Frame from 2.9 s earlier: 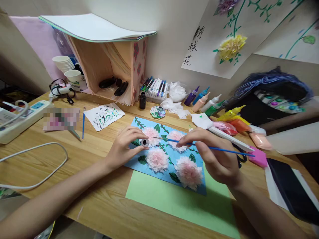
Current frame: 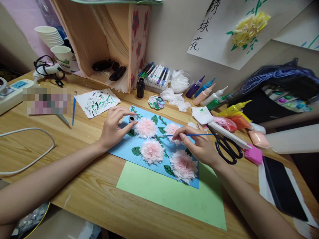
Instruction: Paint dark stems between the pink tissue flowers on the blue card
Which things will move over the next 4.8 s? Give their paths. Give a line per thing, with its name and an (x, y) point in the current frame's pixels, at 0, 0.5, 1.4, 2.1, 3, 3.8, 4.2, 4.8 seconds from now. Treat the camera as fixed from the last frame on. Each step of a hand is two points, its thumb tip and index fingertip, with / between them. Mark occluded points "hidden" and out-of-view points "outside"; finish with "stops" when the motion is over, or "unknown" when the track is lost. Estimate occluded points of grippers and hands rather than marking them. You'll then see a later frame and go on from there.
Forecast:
thin blue paintbrush: (185, 135) (186, 135) (185, 134) (186, 146) (182, 141) (187, 132) stops
small open paint bottle: (132, 119) (132, 119) (132, 120) (140, 133) (140, 134) (138, 129) stops
left hand: (137, 122)/(136, 115) (136, 122)/(136, 115) (137, 122)/(135, 115) (144, 135)/(145, 129) (144, 135)/(146, 131) (143, 132)/(144, 125) stops
right hand: (179, 134)/(174, 139) (180, 135)/(174, 139) (180, 134)/(175, 138) (179, 148)/(169, 147) (174, 142)/(164, 141) (182, 131)/(176, 138) stops

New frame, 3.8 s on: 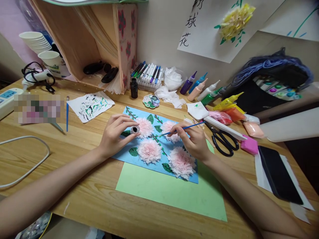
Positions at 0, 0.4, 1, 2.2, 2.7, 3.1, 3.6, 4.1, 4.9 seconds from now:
thin blue paintbrush: (181, 129) (181, 129) (182, 129) (180, 129) (186, 128) (177, 141) (179, 140) (180, 130) (179, 130)
left hand: (139, 132)/(139, 126) (139, 132)/(139, 126) (139, 133)/(139, 126) (139, 133)/(138, 126) (139, 133)/(139, 126) (140, 135)/(142, 130) (140, 135)/(142, 131) (140, 135)/(140, 129) (139, 135)/(140, 129)
right hand: (176, 128)/(171, 136) (176, 128)/(171, 136) (178, 128)/(172, 135) (177, 128)/(172, 134) (183, 127)/(175, 133) (173, 144)/(163, 143) (176, 141)/(165, 140) (178, 129)/(171, 134) (177, 130)/(171, 135)

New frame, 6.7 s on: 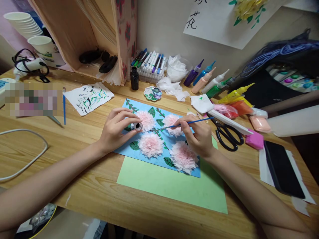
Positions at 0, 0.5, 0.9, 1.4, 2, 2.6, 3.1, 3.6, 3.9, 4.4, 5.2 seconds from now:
thin blue paintbrush: (184, 123) (184, 124) (199, 128) (177, 143) (203, 126) (186, 126) (186, 128) (186, 130) (187, 129) (187, 127) (189, 129)
right hand: (181, 123)/(175, 127) (181, 123)/(174, 128) (191, 128)/(178, 127) (169, 144)/(157, 140) (194, 124)/(183, 129) (184, 123)/(176, 130) (183, 126)/(176, 132) stops

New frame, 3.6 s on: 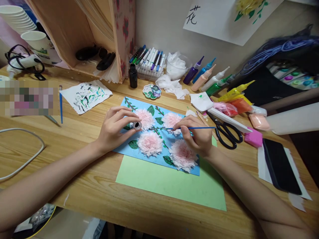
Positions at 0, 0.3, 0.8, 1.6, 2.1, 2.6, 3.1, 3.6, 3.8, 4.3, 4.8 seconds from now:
thin blue paintbrush: (185, 128) (187, 128) (186, 126) (189, 128) (202, 123) (257, 130) (233, 133) (259, 118) hidden hidden hidden
small open paint bottle: (136, 125) (136, 125) (136, 125) (136, 125) (135, 125) (123, 138) (111, 164) (109, 123) (171, 90) (175, 82) (178, 83)
left hand: (139, 127)/(140, 122) (139, 127)/(141, 122) (139, 127)/(140, 122) (139, 127)/(141, 122) (139, 127)/(140, 121) (125, 142)/(126, 134) (118, 169)/(118, 160) (116, 128)/(116, 117) (176, 99)/(180, 86) (182, 91)/(182, 75) (183, 90)/(185, 76)
right hand: (181, 126)/(175, 133) (182, 125)/(175, 132) (182, 124)/(175, 130) (183, 126)/(175, 131) (195, 120)/(183, 126) (240, 131)/(239, 129) (224, 131)/(216, 126) (262, 118)/(237, 118) unknown

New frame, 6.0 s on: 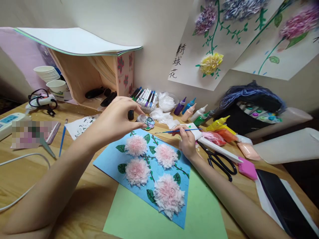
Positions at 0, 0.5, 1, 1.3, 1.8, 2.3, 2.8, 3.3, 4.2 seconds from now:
right hand: (181, 128)/(174, 130) (175, 129)/(168, 133) (174, 130)/(167, 134) (175, 130)/(168, 135) (174, 130)/(167, 135) (175, 130)/(168, 134) (176, 130)/(169, 134) (180, 129)/(172, 133) (176, 134)/(169, 138)

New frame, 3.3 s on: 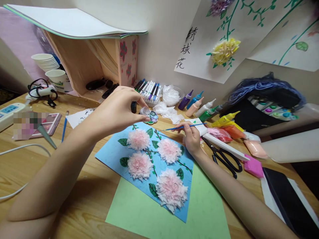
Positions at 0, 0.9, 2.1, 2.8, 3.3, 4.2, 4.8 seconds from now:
thin blue paintbrush: (182, 127) (183, 131) stops
right hand: (185, 123)/(176, 127) (182, 129)/(174, 133) (183, 130)/(175, 133) (187, 129)/(178, 134) (183, 132)/(176, 135) stops

